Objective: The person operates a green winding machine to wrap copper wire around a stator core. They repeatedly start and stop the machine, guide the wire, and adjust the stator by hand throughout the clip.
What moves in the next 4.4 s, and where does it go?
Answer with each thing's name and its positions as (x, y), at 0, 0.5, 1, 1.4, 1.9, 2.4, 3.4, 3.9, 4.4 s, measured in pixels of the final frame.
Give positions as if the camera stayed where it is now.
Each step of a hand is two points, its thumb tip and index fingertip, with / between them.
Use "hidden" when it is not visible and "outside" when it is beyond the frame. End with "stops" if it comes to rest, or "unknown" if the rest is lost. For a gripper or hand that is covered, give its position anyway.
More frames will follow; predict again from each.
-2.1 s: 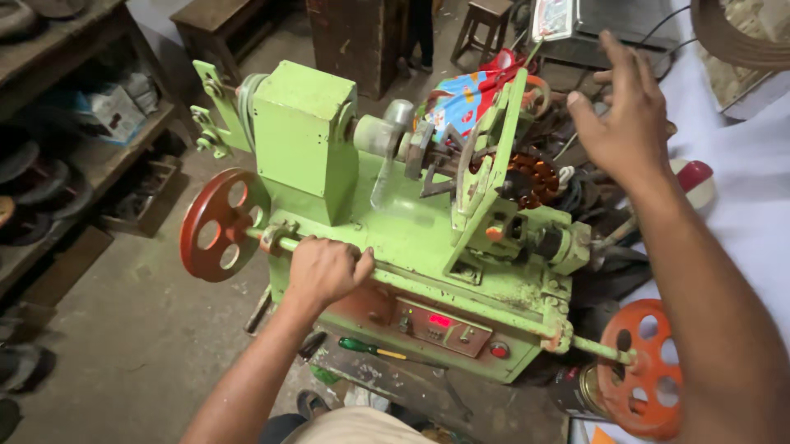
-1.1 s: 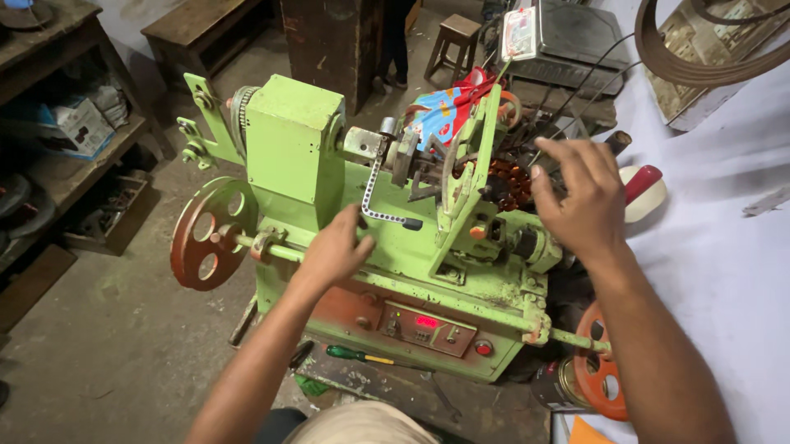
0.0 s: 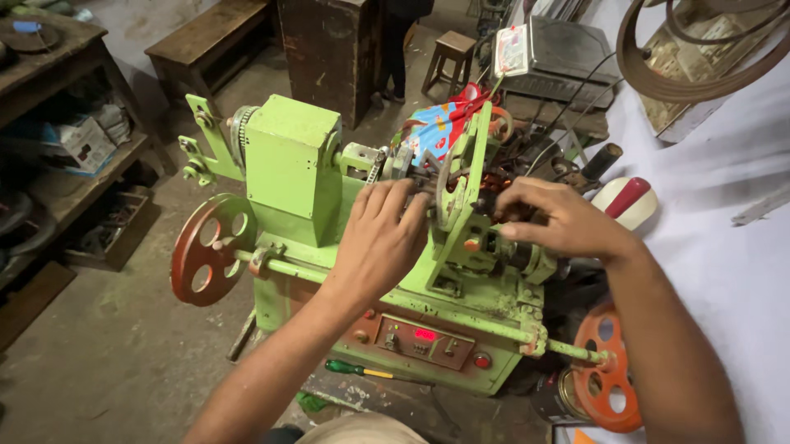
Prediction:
lever with red handle: (626, 197) (626, 197) (626, 197) (626, 197) (599, 300) (600, 362) stops
perforated metal winding arm with black tip: (373, 176) (371, 191) (363, 202) stops
left hand: (424, 221)/(422, 199) (433, 240)/(436, 228) (436, 242)/(464, 233) (503, 291)/(512, 275) (470, 311)/(466, 300) (460, 332)/(461, 321) (503, 154)/(505, 143) (504, 180)/(516, 179) (508, 185)/(518, 182)
right hand: (505, 234)/(505, 211) (574, 235)/(549, 228) (559, 245)/(542, 247) (558, 247)/(544, 240) (580, 274)/(598, 287) (543, 175)/(525, 161) (518, 313)/(531, 297) (564, 328)/(570, 306) (574, 301)/(578, 284)

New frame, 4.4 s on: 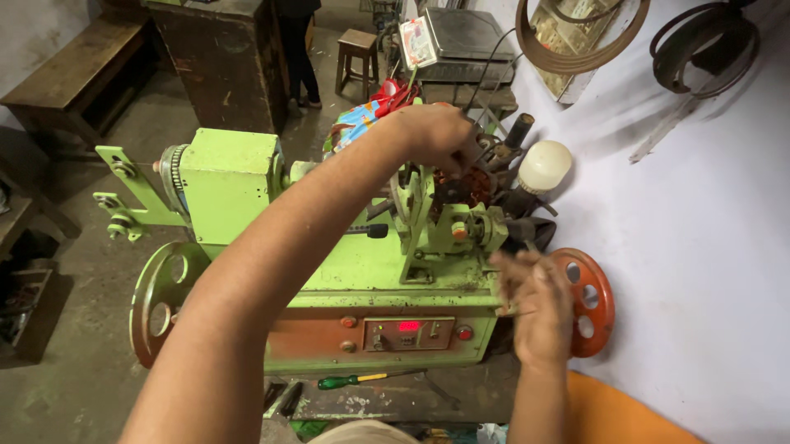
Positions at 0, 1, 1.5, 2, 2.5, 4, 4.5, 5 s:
left hand: (451, 177)/(459, 173) (453, 176)/(463, 173) (452, 176)/(464, 172) (451, 176)/(463, 174) (452, 177)/(464, 172) (462, 263)/(470, 246) (470, 156)/(474, 142) (452, 163)/(454, 153)
right hand: (534, 266)/(533, 250) (470, 192)/(475, 186) (466, 188)/(473, 185) (466, 185)/(474, 181) (465, 191)/(470, 184) (492, 202)/(483, 193) (468, 182)/(474, 177) (464, 180)/(480, 174)

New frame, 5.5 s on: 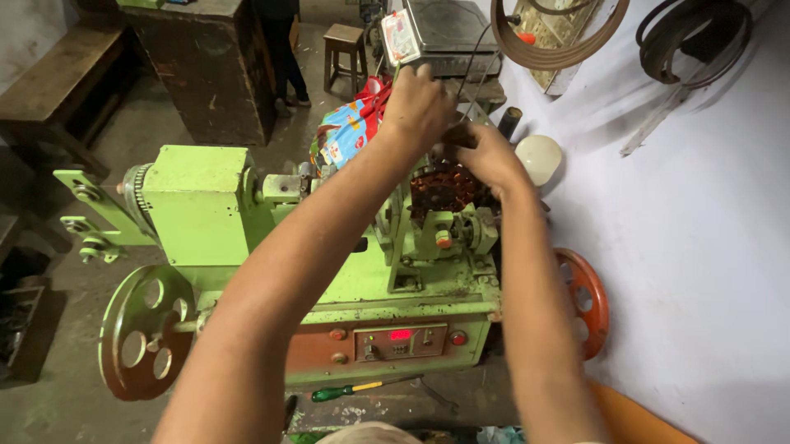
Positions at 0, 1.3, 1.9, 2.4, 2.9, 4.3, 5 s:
left hand: (440, 121)/(433, 114) (443, 177)/(441, 173) (447, 201)/(442, 188) (452, 156)/(460, 143) (428, 155)/(437, 152) (437, 113)/(424, 115) (445, 108)/(432, 106)
right hand: (442, 150)/(442, 136) (452, 165)/(443, 164) (450, 204)/(455, 186) (453, 185)/(459, 185) (482, 159)/(488, 160) (465, 166)/(432, 174) (465, 167)/(431, 175)

